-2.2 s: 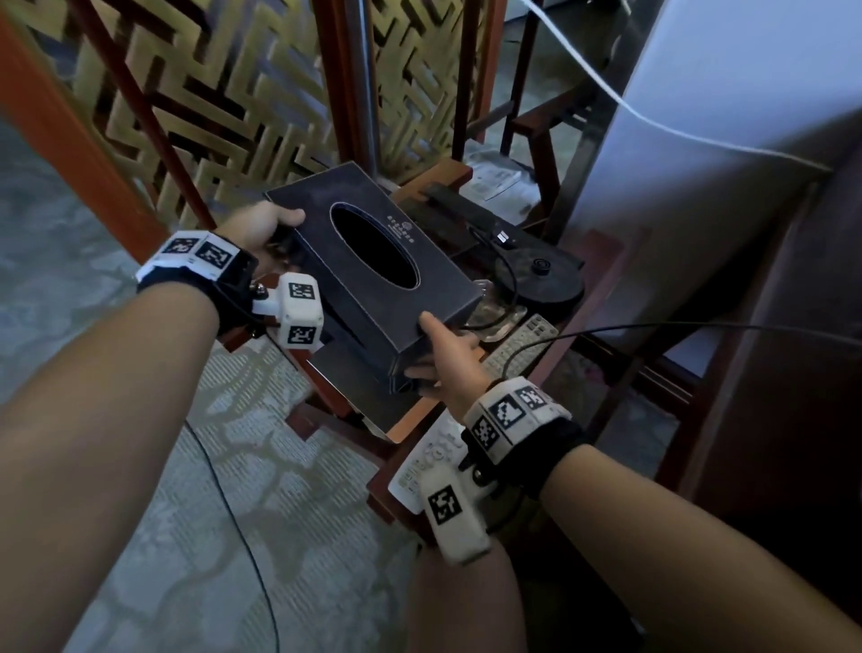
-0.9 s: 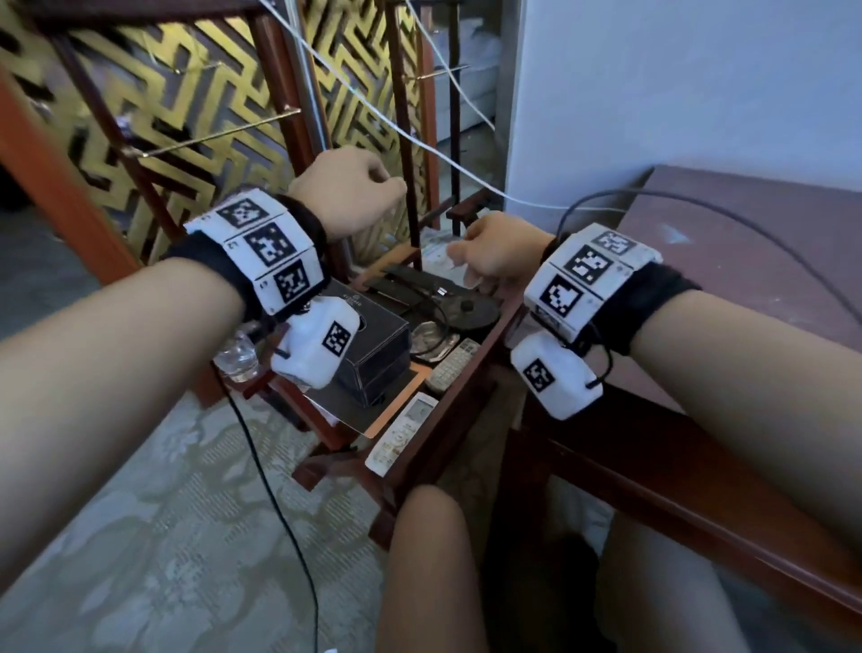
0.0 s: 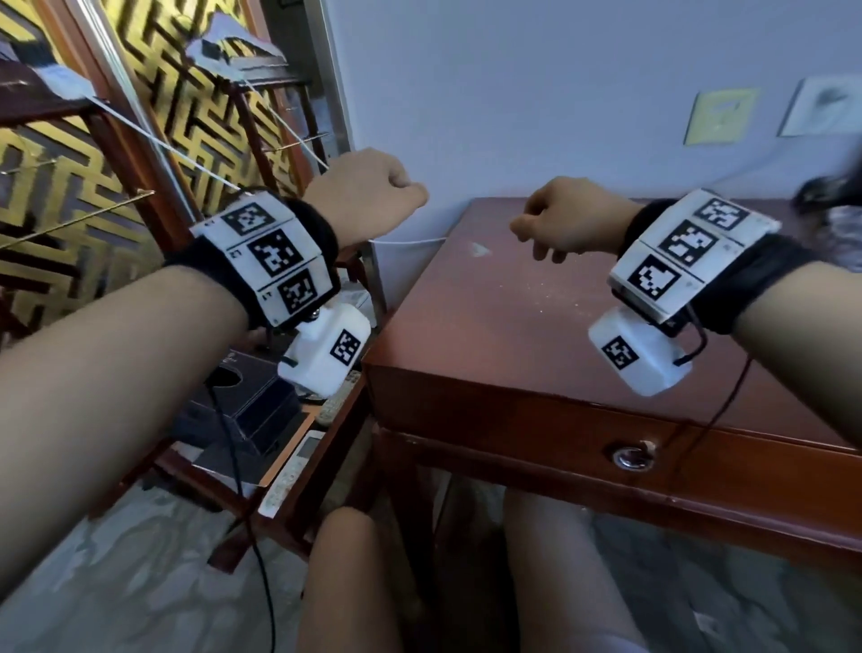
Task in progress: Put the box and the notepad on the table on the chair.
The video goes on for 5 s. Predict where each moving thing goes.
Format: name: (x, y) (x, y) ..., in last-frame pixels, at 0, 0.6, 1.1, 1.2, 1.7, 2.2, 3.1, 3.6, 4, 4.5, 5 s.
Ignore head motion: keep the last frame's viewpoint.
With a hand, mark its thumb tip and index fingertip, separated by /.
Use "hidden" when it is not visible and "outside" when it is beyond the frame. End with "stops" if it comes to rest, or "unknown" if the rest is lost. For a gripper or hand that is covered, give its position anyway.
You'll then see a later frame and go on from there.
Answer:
left hand: (425, 179)/(406, 204) (641, 183)/(618, 204) (806, 197)/(776, 219) (839, 198)/(812, 220) outside outside outside outside outside outside outside
right hand: (517, 218)/(524, 240) (769, 225)/(766, 255) outside outside outside unknown

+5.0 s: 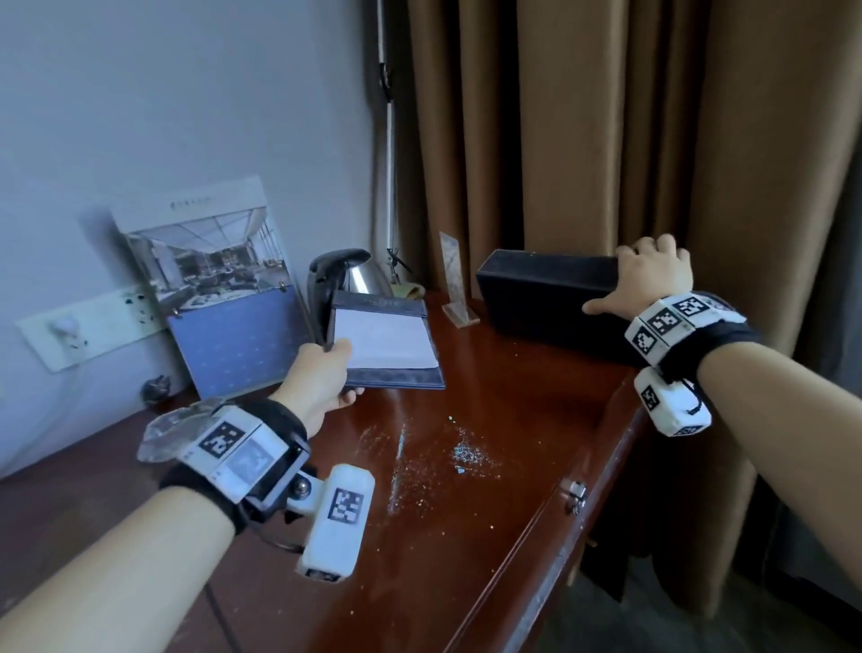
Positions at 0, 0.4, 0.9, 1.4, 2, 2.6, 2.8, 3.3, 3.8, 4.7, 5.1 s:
flat black rectangular box: (566, 299) (553, 288) (474, 256) (364, 281) outside hidden hidden hidden hidden hidden hidden
white notepad in black holder: (385, 341) (345, 359) (178, 326) outside hidden hidden hidden hidden hidden hidden hidden
left hand: (347, 338)/(351, 353) (291, 341)/(291, 364) (101, 316)/(114, 338) outside unknown
right hand: (580, 306)/(625, 255) (564, 328)/(619, 273) (485, 273)/(536, 278) (399, 296)/(453, 317) (25, 466)/(139, 445) outside unknown

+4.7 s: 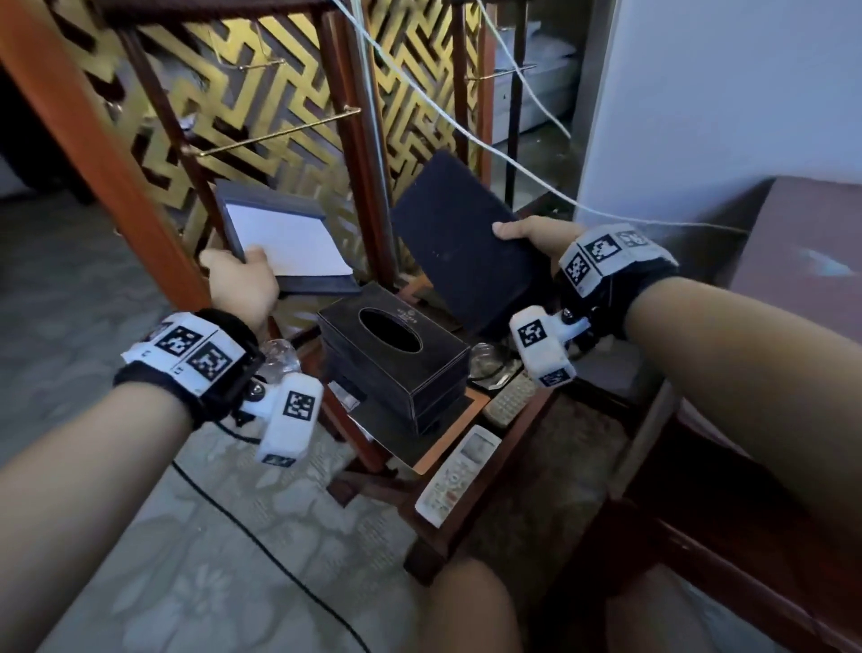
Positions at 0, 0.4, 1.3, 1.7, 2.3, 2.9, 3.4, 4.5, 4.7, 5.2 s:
flat black rectangular box: (467, 245) (390, 305) (400, 339) stops
white notepad in black holder: (285, 241) (253, 271) (347, 250) (456, 200) (441, 288) (430, 299) (434, 282) hidden hidden hidden
left hand: (249, 239)/(237, 255) (214, 271)/(203, 286) (306, 240)/(296, 254) (425, 200)/(414, 214) (413, 306)/(379, 267) (410, 298)/(378, 270) (418, 260)/(394, 236) outside outside unknown
right hand: (481, 231)/(498, 256) (420, 284)/(417, 308) (450, 235)/(448, 262) (502, 234)/(500, 241) (473, 288)/(479, 289) (456, 300)/(459, 302) (444, 242)/(451, 244) outside outside unknown

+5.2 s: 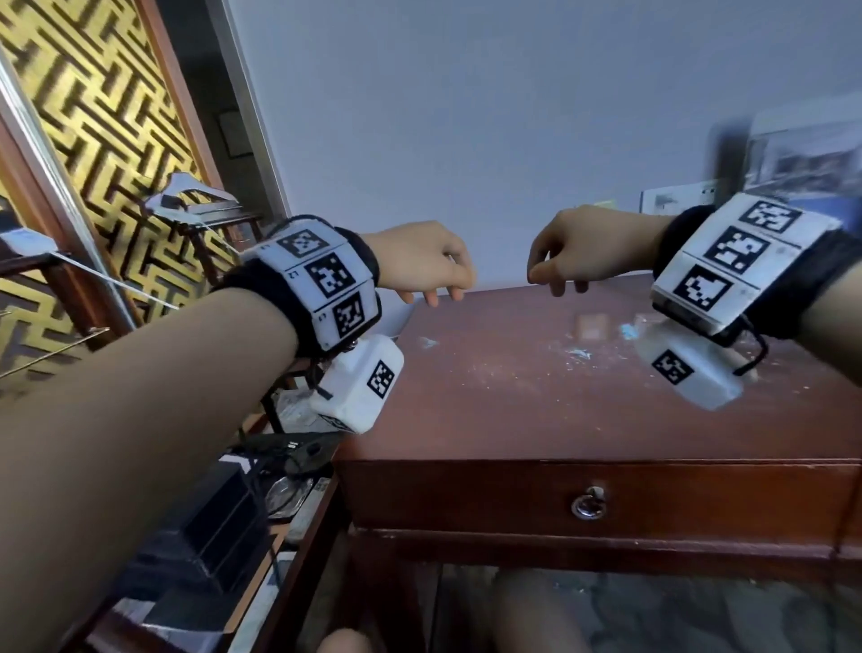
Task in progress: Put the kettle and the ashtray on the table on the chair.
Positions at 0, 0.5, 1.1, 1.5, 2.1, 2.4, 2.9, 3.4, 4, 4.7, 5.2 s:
clear glass ashtray: hidden (729, 286) (729, 286) (729, 286) (729, 286) (732, 285) (716, 291) (715, 293) (734, 248) (754, 188) (717, 156)
left hand: (474, 275)/(475, 283) (575, 255)/(578, 264) (720, 242)/(717, 254) (773, 240)/(784, 247) (757, 263)/(753, 269) (764, 272)/(733, 261) (752, 290)/(727, 262) (737, 305)/(722, 269) (757, 254)/(728, 225) (794, 204)/(730, 181) (770, 171)/(695, 172)
right hand: (534, 272)/(532, 287) (642, 263)/(635, 279) (807, 251)/(801, 268) outside outside outside outside outside outside outside outside

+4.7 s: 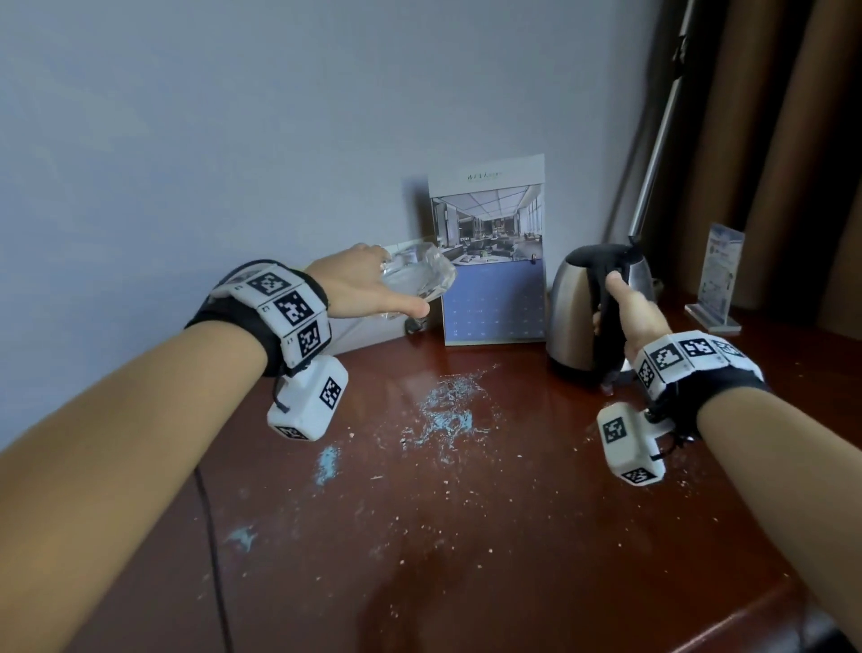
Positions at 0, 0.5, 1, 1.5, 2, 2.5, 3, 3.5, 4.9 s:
steel electric kettle: (597, 312) (524, 369) (344, 396) (102, 451) outside outside outside outside outside
clear glass ashtray: (416, 273) (296, 265) (84, 269) outside outside outside outside outside outside
left hand: (432, 313)/(388, 266) (315, 322)/(273, 292) (104, 351)/(83, 295) outside outside outside outside outside outside
right hand: (606, 271)/(593, 306) (585, 253)/(564, 307) (452, 221)/(438, 275) (278, 226)/(266, 291) (69, 297)/(57, 366) outside outside outside outside

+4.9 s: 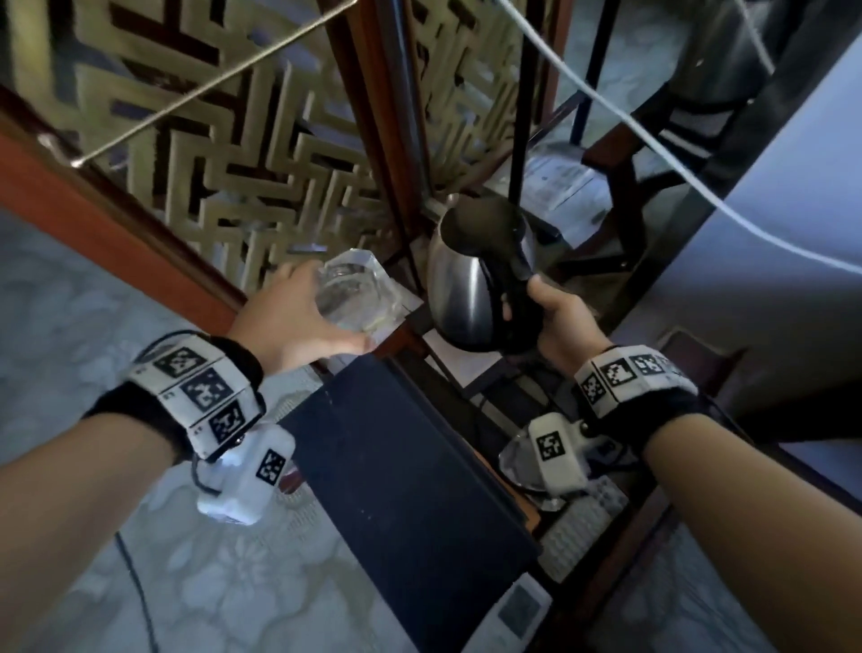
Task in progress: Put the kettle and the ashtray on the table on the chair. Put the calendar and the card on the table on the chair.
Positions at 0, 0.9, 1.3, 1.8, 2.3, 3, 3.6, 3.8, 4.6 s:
steel electric kettle: (482, 276) (468, 302) (463, 312) stops
clear glass ashtray: (358, 298) (591, 308) (689, 336) (693, 357) (677, 370) stops
left hand: (378, 345)/(327, 270) (579, 369)/(566, 238) (656, 381)/(663, 269) (647, 362)/(660, 343) (644, 365)/(645, 348) (818, 281)/(808, 289) unknown
right hand: (527, 276)/(505, 306) (658, 259)/(609, 284) (707, 340)/(701, 314) (721, 355)/(709, 343) (714, 377)/(710, 365) outside/(849, 339) unknown

